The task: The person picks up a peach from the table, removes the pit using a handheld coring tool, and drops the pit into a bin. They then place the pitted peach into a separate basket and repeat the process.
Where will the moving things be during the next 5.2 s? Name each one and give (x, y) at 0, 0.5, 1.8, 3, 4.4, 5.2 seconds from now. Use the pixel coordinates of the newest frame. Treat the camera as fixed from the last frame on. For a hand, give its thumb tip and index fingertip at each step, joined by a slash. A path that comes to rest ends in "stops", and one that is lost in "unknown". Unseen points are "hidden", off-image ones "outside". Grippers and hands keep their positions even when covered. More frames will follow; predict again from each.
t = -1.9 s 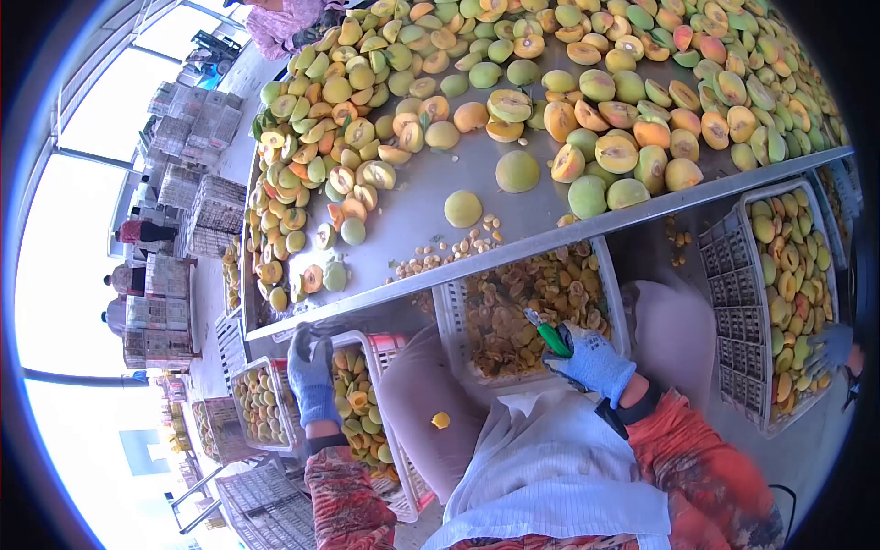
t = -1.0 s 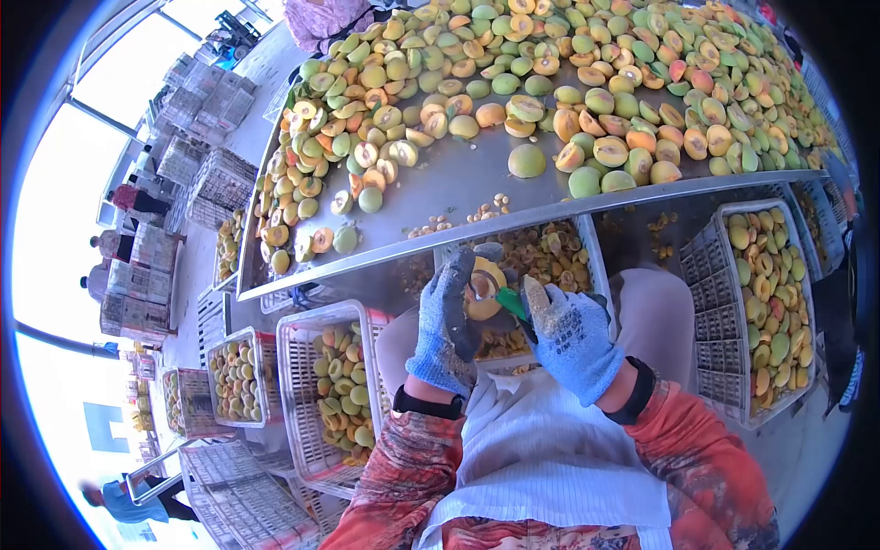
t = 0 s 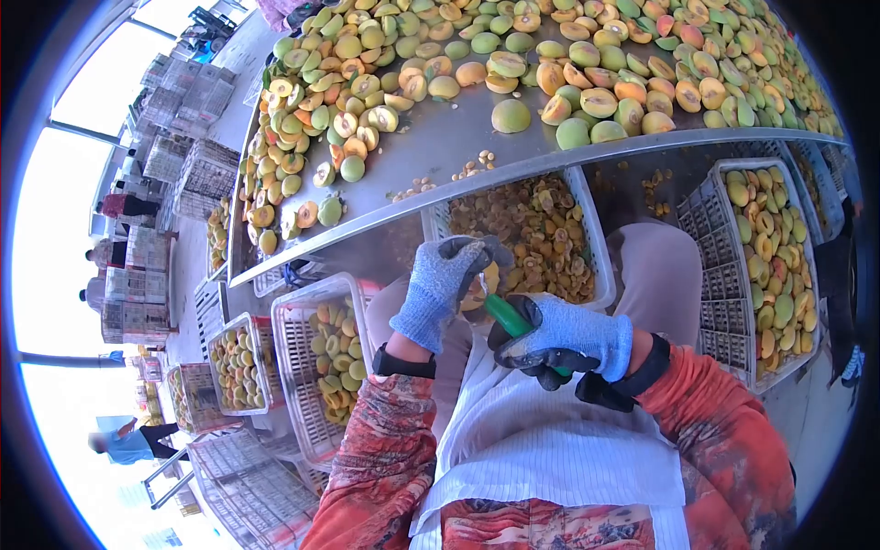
green-handled coring tool: (505, 315) (543, 240) (501, 306) (534, 225) (518, 281) (527, 231)
yellow peach half: (483, 286) (453, 239) (482, 263) hidden hidden hidden
yellow-green peach half: (512, 117) (512, 117) (512, 117) (476, 181) (492, 253) (440, 240)
left hand: (482, 255)/(488, 255) (422, 213)/(451, 200) (463, 230)/(480, 220) (446, 161)/(472, 162) (473, 239)/(473, 221) (431, 226)/(440, 212)
right hand: (505, 361)/(503, 349) (530, 264)/(534, 262) (511, 327)/(504, 289) (536, 246)/(542, 213) (525, 313)/(541, 276) (525, 258)/(540, 238)

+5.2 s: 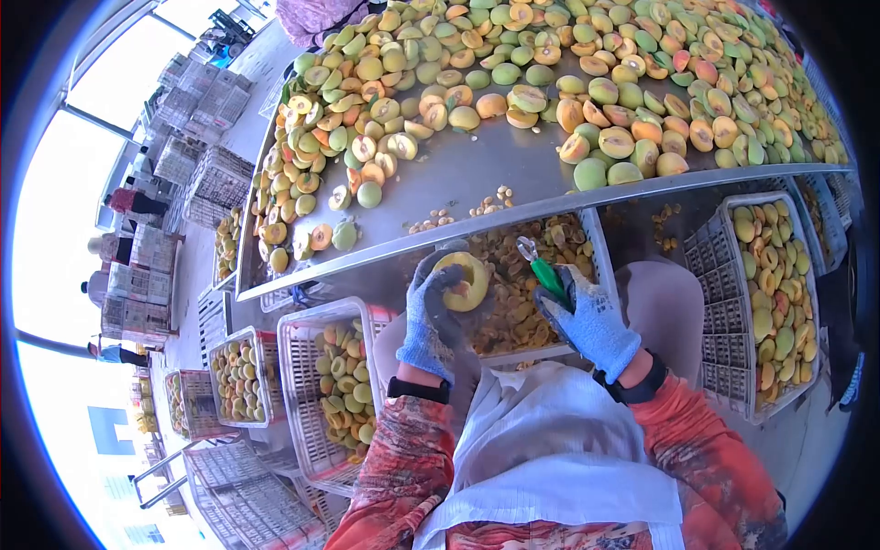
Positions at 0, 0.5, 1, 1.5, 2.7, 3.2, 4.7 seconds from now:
green-handled coring tool: (545, 274) (533, 294) (558, 295) (572, 282) (563, 272) (567, 319) (534, 327)
yellow-green peach half: (462, 280) (505, 244) (477, 255) hidden hidden hidden hidden
orange-yellow peach half: (573, 148) (573, 148) (573, 148) (573, 148) (523, 268) (518, 303) (511, 308)
left hand: (453, 266)/(461, 251) (489, 237)/(498, 211) (475, 249)/(471, 220) (391, 207)/(396, 193) (525, 264)/(512, 235) (510, 276)/(522, 276) (511, 270)/(519, 277)
right hand: (542, 299)/(557, 280) (537, 315)/(547, 282) (555, 322)/(563, 294) (567, 300)/(574, 296) (547, 287)/(544, 282) (567, 337)/(576, 313) (530, 362)/(538, 346)

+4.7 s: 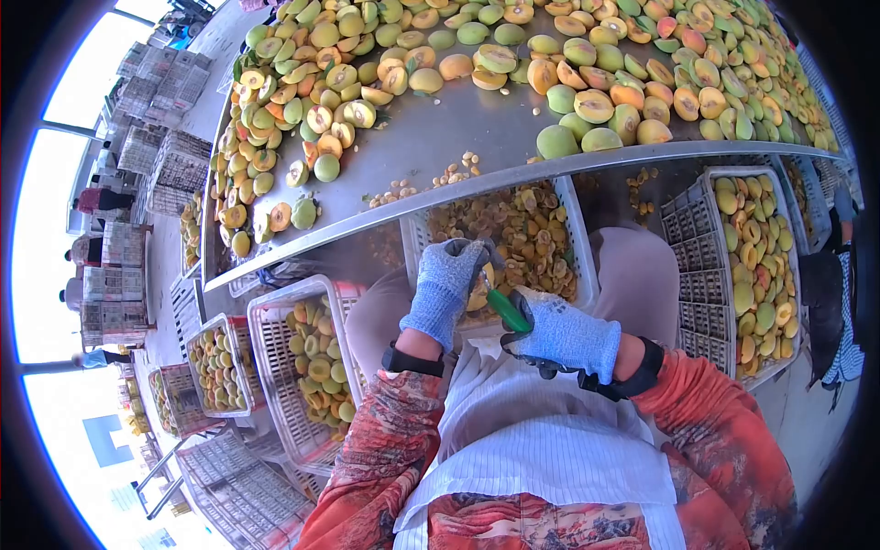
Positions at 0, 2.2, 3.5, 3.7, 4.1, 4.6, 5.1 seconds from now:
green-handled coring tool: (505, 309) (507, 276) (524, 247) (514, 260) (507, 243) (518, 271) (511, 269)
orange-yellow peach half: (480, 287) (337, 297) hidden hidden hidden hidden hidden
green peach half: (555, 143) (555, 143) (491, 225) (488, 238) (475, 228) (496, 240) (494, 237)
left hand: (478, 246)/(488, 253) (331, 276)/(330, 266) (492, 190)/(503, 182) (481, 204)/(494, 195) (453, 201)/(470, 184) (484, 201)/(498, 199) (480, 206)/(490, 204)
right hand: (502, 348)/(510, 329) (501, 303)/(510, 271) (523, 270)/(537, 248) (512, 286)/(521, 261) (515, 271)/(519, 237) (533, 302)/(530, 250) (526, 307)/(521, 264)

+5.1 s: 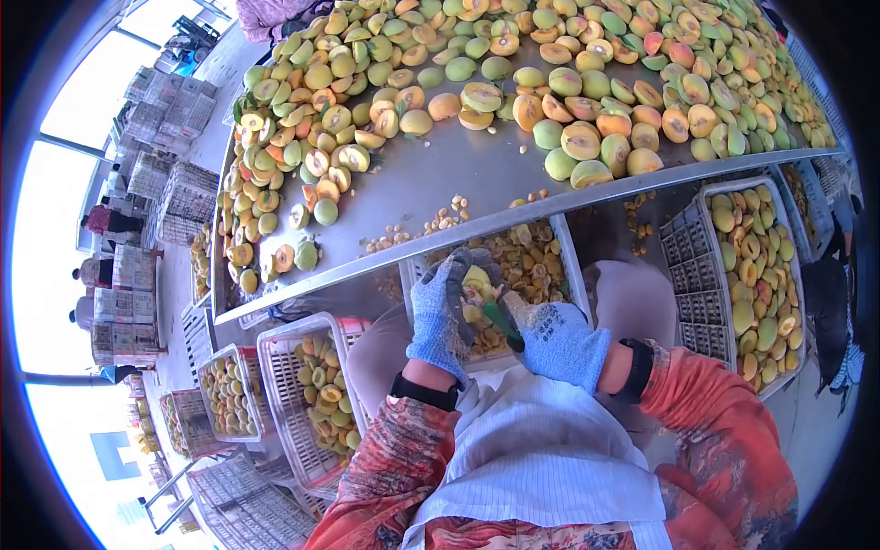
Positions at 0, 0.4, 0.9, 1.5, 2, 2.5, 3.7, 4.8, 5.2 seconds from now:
green-handled coring tool: (495, 315) (496, 319) (489, 309) (489, 270) (511, 280) (459, 336) (515, 27) (459, 76) (560, 207)
green peach half: (477, 286) (468, 286) (478, 273) (454, 250) (427, 294) (436, 310) hidden hidden hidden
orange peach half: hidden hidden hidden hidden hidden hidden (458, 118) (458, 118) (453, 191)
heap of peach halves: hidden hidden hidden hidden hidden hidden (430, 110) (450, 167) (440, 176)
left hand: (462, 258)/(472, 254) (462, 256)/(476, 245) (463, 248)/(479, 243) (428, 239)/(439, 209) (406, 267)/(436, 258) (411, 278)/(437, 266) (299, 174)/(303, 174) (407, 152)/(397, 141) (463, 198)/(445, 165)
right hand: (510, 350)/(505, 309) (491, 362)/(487, 336) (491, 345)/(483, 330) (486, 276)/(479, 266) (508, 302)/(518, 275) (469, 365)/(467, 319) (510, 43)/(512, 34) (469, 90)/(465, 72) (556, 232)/(555, 193)

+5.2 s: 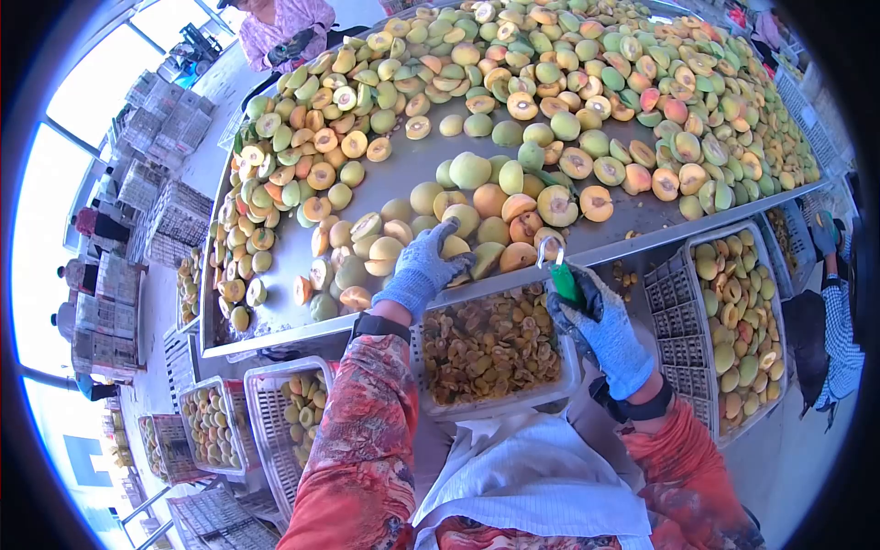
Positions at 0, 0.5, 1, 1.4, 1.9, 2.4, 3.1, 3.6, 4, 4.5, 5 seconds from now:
green-handled coring tool: (562, 280) (494, 406) (483, 383) (490, 396) (493, 398) (477, 410) (475, 396) (485, 383) (502, 381) (504, 369) (497, 368)
orange peach half: (455, 252) (446, 381) (465, 383) (452, 379) (463, 393) (463, 397) (454, 371) (465, 362) (477, 362) (487, 337) (470, 339)
left hand: (465, 261)/(449, 226) (437, 363)/(452, 349) (450, 365)/(466, 353) (434, 354)/(454, 352) (447, 366)/(472, 357) (448, 372)/(460, 358) (434, 348)/(440, 335) (438, 334)/(454, 332) (459, 327)/(471, 326) (470, 307)/(483, 312) (450, 301)/(472, 317)
right hand: (558, 304)/(558, 267) (498, 424)/(510, 390) (482, 408)/(489, 372) (491, 414)/(499, 386) (497, 418)/(507, 397) (483, 433)/(482, 429) (476, 428)/(477, 397) (500, 406)/(494, 378) (511, 412)/(509, 392) (505, 406)/(489, 385) (495, 400)/(480, 385)

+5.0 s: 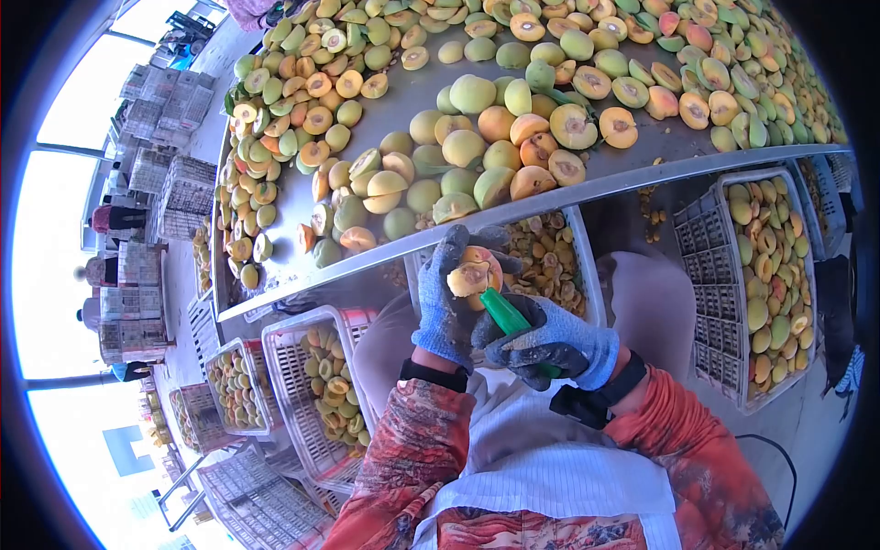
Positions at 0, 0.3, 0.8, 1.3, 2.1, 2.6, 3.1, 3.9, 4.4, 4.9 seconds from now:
green-handled coring tool: (502, 311) (530, 274) (542, 295) (558, 315) (487, 360) (481, 350) (480, 367) (482, 370) (484, 362) (462, 360)
orange peach half: (474, 276) (420, 279) hidden hidden hidden hidden hidden hidden hidden hidden
yellow-green peach half: (400, 223) (400, 223) (400, 223) (433, 202) (458, 337) (461, 322) (460, 330) (459, 327) (469, 324) (455, 313)
left hand: (449, 233)/(477, 252) (388, 248)/(419, 240) (300, 347)/(289, 331) (429, 209)/(421, 178) (447, 350)/(454, 322) (440, 325)/(437, 301) (416, 320)/(435, 305) (445, 334)/(427, 308) (441, 322)/(438, 297) (415, 308)/(421, 286)
right hand: (499, 351)/(483, 331) (531, 291)/(540, 263) (531, 315)/(546, 293) (551, 345)/(552, 318) (488, 384)/(502, 358) (478, 371)/(489, 342) (487, 398)/(483, 355) (492, 403)/(482, 374) (489, 389)/(485, 346) (466, 395)/(466, 370)

